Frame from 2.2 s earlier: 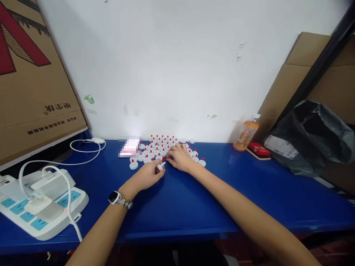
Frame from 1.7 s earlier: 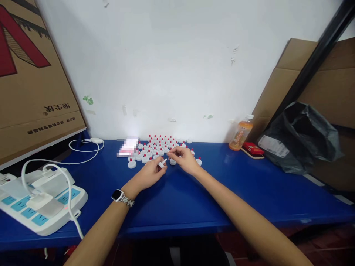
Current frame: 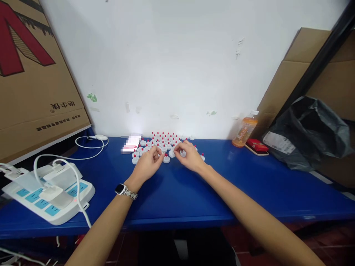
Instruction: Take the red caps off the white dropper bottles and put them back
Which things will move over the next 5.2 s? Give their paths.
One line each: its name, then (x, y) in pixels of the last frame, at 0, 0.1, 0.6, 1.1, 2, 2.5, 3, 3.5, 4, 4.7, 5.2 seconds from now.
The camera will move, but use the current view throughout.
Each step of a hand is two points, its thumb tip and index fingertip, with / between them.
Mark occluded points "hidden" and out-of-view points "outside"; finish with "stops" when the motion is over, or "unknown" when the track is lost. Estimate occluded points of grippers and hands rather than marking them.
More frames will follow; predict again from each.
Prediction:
white dropper top with red cap: (166, 159) (166, 159) (166, 159) (170, 155) (183, 136) (180, 136) hidden hidden hidden hidden hidden
white dropper top with red cap: hidden hidden hidden hidden hidden hidden (159, 149) (158, 151) (159, 154) (162, 154) (166, 156)
left hand: (165, 155)/(162, 157) (166, 158)/(164, 155) (171, 160)/(172, 162) (165, 161)/(166, 153) (182, 163)/(181, 166) (177, 158)/(175, 162) (165, 151)/(164, 149) (162, 152)/(161, 154) (165, 155)/(163, 156) (167, 155)/(164, 158) (170, 159)/(170, 156)
right hand: (176, 153)/(175, 155) (177, 157)/(176, 158) (181, 153)/(179, 150) (171, 155)/(171, 154) (184, 134)/(184, 135) (181, 133)/(180, 133) (175, 130)/(175, 132) (164, 155)/(164, 155) (168, 159)/(168, 156) (170, 158)/(169, 159) (170, 150)/(169, 152)

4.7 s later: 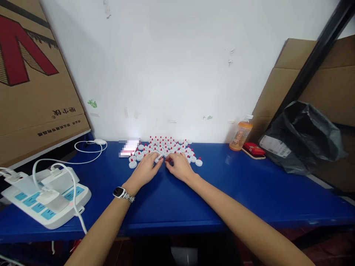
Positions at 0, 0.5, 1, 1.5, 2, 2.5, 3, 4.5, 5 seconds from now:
white dropper top with red cap: (159, 158) (162, 160) (163, 159) (174, 155) (181, 143) (179, 139) hidden hidden hidden
white dropper top with red cap: hidden hidden hidden hidden hidden hidden (160, 152) (163, 162) (163, 159)
left hand: (163, 160)/(160, 162) (165, 163)/(166, 161) (167, 163)/(167, 153) (170, 165)/(165, 151) (169, 159)/(164, 167) (161, 150)/(161, 156) (161, 157)/(161, 154) (165, 163)/(165, 163) (163, 163)/(165, 163)
right hand: (167, 162)/(166, 163) (166, 154)/(165, 156) (167, 154)/(168, 160) (171, 154)/(176, 155) (181, 141)/(180, 142) (181, 135)/(180, 138) (165, 149)/(162, 150) (165, 156)/(164, 157) (166, 157)/(162, 157)

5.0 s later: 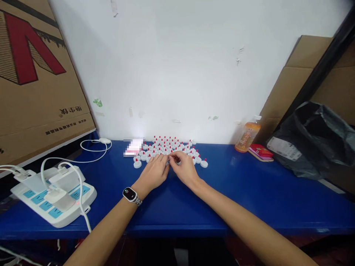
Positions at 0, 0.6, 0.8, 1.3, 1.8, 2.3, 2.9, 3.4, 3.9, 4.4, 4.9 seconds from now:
white dropper top with red cap: (168, 160) (170, 159) (171, 159) (171, 159) (169, 156) (187, 145) (194, 140) hidden hidden hidden hidden
white dropper top with red cap: hidden hidden hidden hidden hidden hidden hidden (171, 151) (152, 151) (157, 152) (170, 160)
left hand: (168, 164)/(170, 163) (171, 164)/(171, 161) (172, 164)/(171, 160) (171, 165)/(172, 150) (164, 158)/(165, 158) (171, 158)/(171, 159) (179, 149)/(178, 151) (176, 153)/(177, 148) (156, 152)/(155, 154) (161, 154)/(160, 155) (173, 163)/(169, 164)
right hand: (171, 157)/(167, 157) (171, 155)/(169, 157) (172, 154)/(173, 156) (172, 156)/(173, 164) (172, 152)/(173, 153) (187, 143)/(186, 143) (195, 139)/(194, 139) (175, 145)/(176, 148) (165, 156)/(166, 156) (168, 154)/(169, 156) (170, 149)/(171, 152)

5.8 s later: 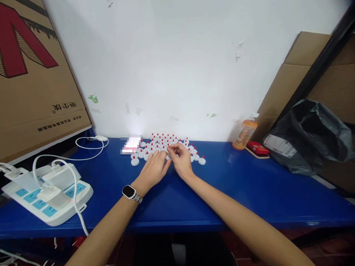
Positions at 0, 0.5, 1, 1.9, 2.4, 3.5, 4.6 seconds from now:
white dropper top with red cap: (168, 156) (165, 154) (161, 153) (165, 155) (169, 159) (171, 161) hidden
left hand: (170, 160)/(168, 161) (168, 157)/(165, 158) (165, 155)/(162, 157) (169, 159)/(165, 160) (172, 163)/(172, 163) (176, 165)/(175, 147) (150, 161)/(148, 148)
right hand: (170, 148)/(169, 148) (169, 154)/(168, 155) (176, 161)/(171, 161) (174, 155)/(174, 153) (173, 154)/(174, 156) (171, 155)/(177, 156) (151, 158)/(152, 146)

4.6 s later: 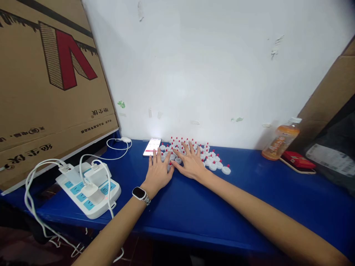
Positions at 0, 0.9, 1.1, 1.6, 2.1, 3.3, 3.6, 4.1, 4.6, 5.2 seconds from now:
white dropper top with red cap: hidden hidden hidden hidden hidden hidden hidden (212, 162) (218, 168) (195, 165)
left hand: (172, 165)/(170, 152) (173, 159)/(168, 147) (168, 165)/(163, 151) (170, 169)/(164, 152) (172, 160)/(167, 147) (201, 160)/(200, 148) (202, 166)/(203, 152) (207, 167)/(210, 157) (215, 170)/(215, 162) (197, 168)/(197, 167)
right hand: (173, 162)/(173, 150) (176, 157)/(176, 147) (170, 162)/(169, 150) (171, 163)/(166, 149) (172, 153)/(168, 143) (203, 159)/(204, 146) (207, 164)/(207, 151) (215, 166)/(213, 145) (219, 167)/(217, 166) (197, 159)/(197, 167)

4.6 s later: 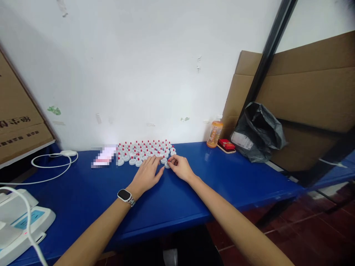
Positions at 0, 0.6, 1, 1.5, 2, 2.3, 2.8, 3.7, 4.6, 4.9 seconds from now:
white dropper top with red cap: (168, 165) (144, 167) (145, 165) (140, 171) (140, 173) (138, 170) (136, 171) (141, 168) (143, 177) (143, 178)
left hand: (163, 168)/(164, 160) (146, 170)/(148, 168) (147, 167)/(149, 170) (146, 174)/(145, 171) (142, 175)/(142, 170) (140, 173)/(139, 168) (145, 169)/(143, 160) (143, 165)/(144, 172) (145, 180)/(145, 171) (144, 174)/(145, 174)
right hand: (168, 164)/(168, 163) (146, 161)/(147, 169) unknown

